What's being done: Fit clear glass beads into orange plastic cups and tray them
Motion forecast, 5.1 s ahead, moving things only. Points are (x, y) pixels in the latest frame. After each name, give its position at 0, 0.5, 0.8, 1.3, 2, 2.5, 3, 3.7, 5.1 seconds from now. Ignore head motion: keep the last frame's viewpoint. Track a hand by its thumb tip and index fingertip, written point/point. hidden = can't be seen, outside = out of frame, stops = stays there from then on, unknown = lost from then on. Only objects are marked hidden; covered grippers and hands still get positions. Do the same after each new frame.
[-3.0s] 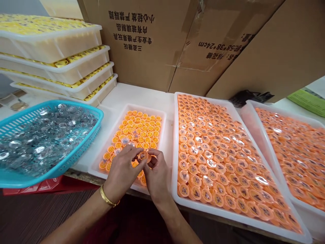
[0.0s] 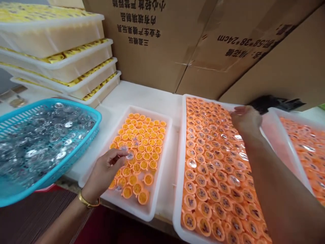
orange plastic cup: (148, 179) (148, 179) (148, 179) (148, 178) (137, 179) (139, 180) (138, 182) (156, 186) (156, 177)
clear glass bead: (130, 155) (130, 155) (127, 154) (122, 151) (118, 160) (118, 166) (124, 174) (149, 178) (152, 180)
left hand: (126, 156)/(129, 154) (130, 158)/(132, 150) (130, 155)/(132, 152) (124, 154)/(126, 148) (121, 165)/(124, 154) (116, 165)/(118, 155) (120, 180)/(120, 161) (147, 182)/(151, 173) (149, 184)/(154, 180)
right hand: (231, 108)/(233, 109) (148, 181)/(148, 175) (146, 182)/(148, 174) (149, 180)/(148, 176) (133, 180)/(136, 174) (129, 180)/(135, 167) (141, 182)/(140, 169) (147, 186)/(153, 174) (165, 175)/(160, 165)

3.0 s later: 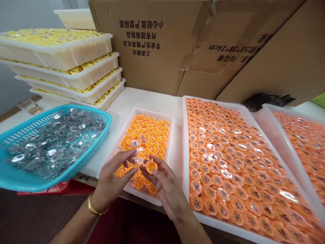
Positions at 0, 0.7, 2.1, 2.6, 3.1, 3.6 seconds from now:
orange plastic cup: (151, 167) (167, 171) (166, 164) (166, 162) (165, 162) (163, 163)
clear glass bead: (139, 161) (160, 166) (162, 166) (166, 161) (165, 162) (163, 163)
left hand: (136, 167)/(136, 150) (158, 169)/(160, 161) (161, 169)/(164, 166) (159, 168)/(152, 163) (158, 168)/(157, 164) (157, 168)/(157, 165)
right hand: (154, 166)/(152, 158) (159, 170)/(162, 162) (173, 161)/(167, 155) (168, 162)/(168, 155) (167, 164)/(169, 156) (167, 164)/(166, 156)

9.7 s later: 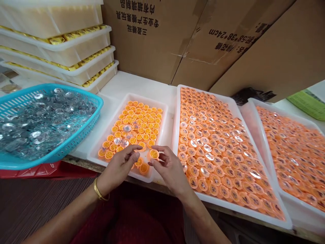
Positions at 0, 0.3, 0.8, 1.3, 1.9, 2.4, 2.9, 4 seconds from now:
orange plastic cup: (154, 154) (147, 149) (144, 151) (143, 151) (145, 149) stops
clear glass bead: hidden (135, 155) (137, 150) (138, 148) (135, 140) (141, 146) (146, 148) (146, 146)
left hand: (138, 153)/(143, 147) (137, 149)/(137, 143) (136, 148)/(136, 142) (139, 150)/(136, 142) (134, 141)/(135, 138) (140, 145)/(139, 141) (148, 146)/(144, 143) (146, 146)/(143, 143)
right hand: (152, 158)/(151, 147) (147, 155)/(146, 143) (146, 154)/(143, 145) (147, 149)/(143, 144) (145, 148)/(142, 142) (143, 153)/(144, 143) (144, 152)/(145, 142) (147, 147)/(145, 142)

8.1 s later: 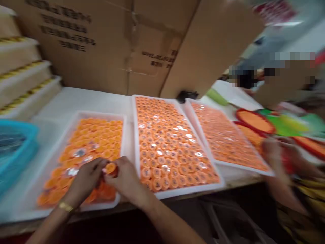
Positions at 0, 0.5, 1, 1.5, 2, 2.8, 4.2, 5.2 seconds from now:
orange plastic cup: (111, 168) (109, 170) (114, 166) (107, 172) (103, 169) (75, 174) (99, 175) (100, 171)
clear glass bead: hidden (75, 153) (75, 153) (79, 152) (71, 156) (57, 171) (95, 173) (96, 170)
left hand: (107, 162)/(106, 168) (107, 162)/(109, 165) (78, 160)/(84, 157) (85, 162)/(86, 165) (73, 158)/(73, 163) (65, 167)/(68, 165) (97, 170)/(100, 172) (99, 165)/(100, 164)
right hand: (103, 176)/(104, 171) (103, 174)/(105, 168) (109, 172)/(111, 161) (101, 177)/(105, 166) (98, 175)/(99, 163) (73, 181)/(68, 170) (97, 181)/(94, 172) (98, 171)/(97, 166)

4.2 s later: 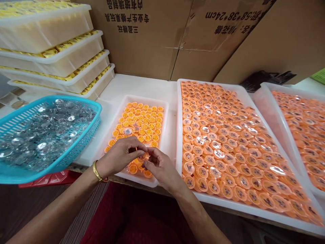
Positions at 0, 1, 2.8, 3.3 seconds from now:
left hand: (144, 151)/(146, 153) (146, 147)/(145, 146) (126, 134)/(127, 134) (126, 150)/(128, 144)
right hand: (143, 160)/(141, 151) (146, 152)/(144, 147) (226, 82)/(229, 90) (152, 154)/(149, 154)

